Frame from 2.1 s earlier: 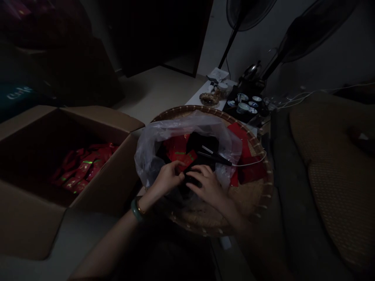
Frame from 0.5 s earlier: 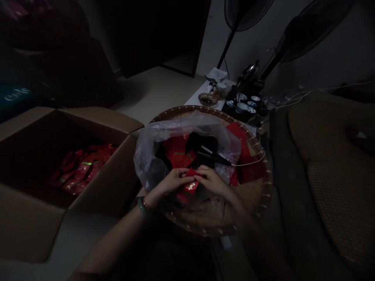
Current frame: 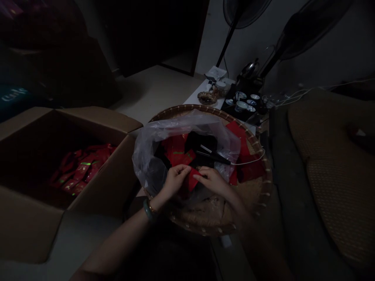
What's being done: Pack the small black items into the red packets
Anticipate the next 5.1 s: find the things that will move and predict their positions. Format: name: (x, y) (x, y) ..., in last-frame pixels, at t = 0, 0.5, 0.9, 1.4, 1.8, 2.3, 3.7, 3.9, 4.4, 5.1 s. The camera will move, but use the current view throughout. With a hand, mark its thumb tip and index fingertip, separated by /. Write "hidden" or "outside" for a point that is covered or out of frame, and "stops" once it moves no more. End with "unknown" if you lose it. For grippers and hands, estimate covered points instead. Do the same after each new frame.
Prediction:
red foil packet: (189, 181) (193, 179) (194, 183) (192, 180) (190, 168) (190, 164) (197, 168) (198, 168) (198, 171) (198, 173)
left hand: (191, 168)/(192, 173) (199, 183)/(197, 180) (199, 195)/(196, 188) (201, 187)/(196, 187) (199, 175)/(196, 174) (200, 168)/(197, 168) (208, 172)/(203, 171) (208, 172)/(204, 173) (197, 165)/(197, 166) (198, 167)/(197, 169)
right hand: (194, 176)/(198, 183) (198, 171)/(200, 171) (192, 170)/(196, 175) (193, 167)/(195, 171) (208, 159)/(210, 148) (211, 160)/(211, 148) (209, 162)/(206, 155) (207, 161)/(205, 156) stops

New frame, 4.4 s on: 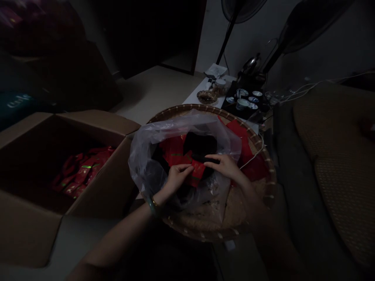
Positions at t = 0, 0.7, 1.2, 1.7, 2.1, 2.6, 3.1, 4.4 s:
red foil packet: (196, 173) (195, 176) (192, 172) (192, 179) (189, 182) (188, 177) (189, 173) hidden
black corded heat sealer: (208, 160) (207, 161) (214, 155) (213, 159) (213, 159) (210, 158) (209, 157) (214, 159)
left hand: (194, 168)/(195, 168) (196, 170)/(195, 172) (191, 167)/(191, 169) (193, 167)/(192, 166) (188, 168)/(188, 171) (191, 178)/(191, 178) (193, 173)/(192, 174) (167, 157)/(168, 152)
right hand: (205, 163)/(203, 159) (204, 165)/(203, 159) (209, 157)/(212, 149) (194, 163)/(193, 165) (192, 168)/(193, 170) (203, 161)/(208, 149) (208, 165)/(208, 150) (183, 167)/(182, 164)

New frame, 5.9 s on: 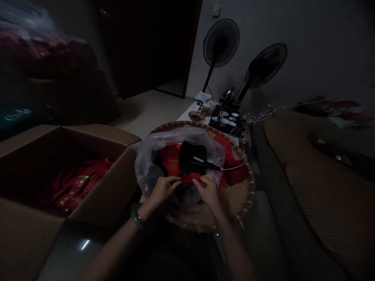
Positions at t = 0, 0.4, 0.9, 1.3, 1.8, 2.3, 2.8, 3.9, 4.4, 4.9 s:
red foil packet: (189, 180) (188, 181) (184, 180) (182, 178) (178, 172) (175, 172) stops
handful of small black items: hidden hidden hidden hidden hidden hidden hidden (191, 168) (186, 165) (181, 168)
left hand: (181, 183)/(183, 179) (181, 182)/(184, 181) (174, 183)/(179, 180) (174, 179)/(177, 169) (177, 169)/(176, 171) (168, 170)/(175, 167) (167, 170)/(176, 169) (174, 174)/(178, 174) (178, 173)/(180, 173) (175, 172)/(178, 171)
right hand: (193, 180)/(193, 182) (189, 181)/(187, 181) (184, 181)/(180, 179) (186, 178)/(182, 181) (180, 177)/(176, 178) (187, 183)/(183, 172) (184, 190)/(177, 181) (192, 175)/(190, 165) (182, 172)/(182, 163) (184, 172)/(179, 167)

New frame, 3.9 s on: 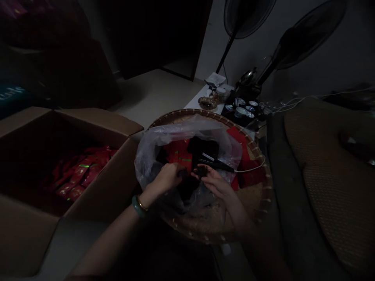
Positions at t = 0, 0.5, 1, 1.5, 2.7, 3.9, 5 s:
handful of small black items: (201, 171) (196, 169) (189, 170) hidden hidden hidden hidden
left hand: (179, 176)/(185, 176) (185, 176)/(188, 175) (181, 175)/(184, 173) (184, 176)/(190, 172) (180, 174)/(183, 173) (189, 185)/(190, 168) (192, 183)/(191, 178)
right hand: (202, 179)/(200, 167) (191, 177)/(191, 165) (192, 176)/(186, 169) (191, 181)/(185, 177) (190, 178)/(186, 177) (197, 171)/(195, 171) (196, 172)/(196, 169)

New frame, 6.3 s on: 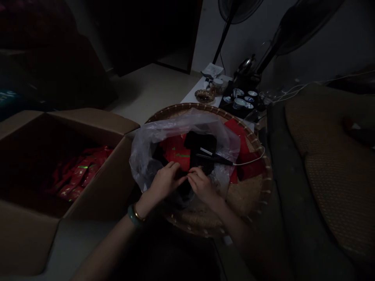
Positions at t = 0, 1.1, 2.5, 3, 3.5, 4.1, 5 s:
red foil packet: (186, 176) (183, 165) (183, 166) (189, 168) (192, 173) (190, 176) (192, 171)
left hand: (183, 175)/(181, 172) (179, 169)/(183, 169) (184, 172)/(183, 155) (189, 180)/(189, 168) (189, 185)/(190, 179) (189, 165)/(188, 166) (189, 166)/(189, 165)
right hand: (189, 177)/(184, 178) (195, 174)/(190, 168) (190, 168)/(189, 170) (199, 162)/(198, 164) (197, 164)/(196, 160) (198, 166)/(196, 162) (201, 171)/(198, 167)

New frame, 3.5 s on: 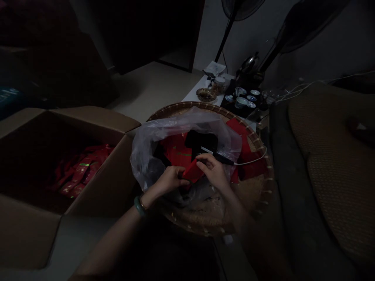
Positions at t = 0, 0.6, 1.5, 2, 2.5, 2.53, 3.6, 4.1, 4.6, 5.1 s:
red foil packet: (192, 173) (190, 175) (192, 170) (193, 171) (193, 174) (192, 174) (194, 174) (195, 180) (195, 179) (194, 166)
left hand: (190, 184)/(190, 178) (189, 164)/(189, 165) (189, 165)/(190, 164) (191, 166)/(191, 168) (192, 166)/(191, 168) (192, 166)/(191, 167) (201, 184)/(196, 171) (201, 193)/(195, 186) (199, 175)/(198, 175) (200, 169)/(198, 167)
right hand: (198, 163)/(197, 159) (198, 166)/(197, 161) (202, 170)/(198, 166) (196, 174)/(198, 174) (198, 168)/(202, 168) (198, 168)/(201, 167) (200, 168)/(202, 170) (190, 166)/(196, 171) (190, 161)/(199, 167) (211, 161)/(210, 149)

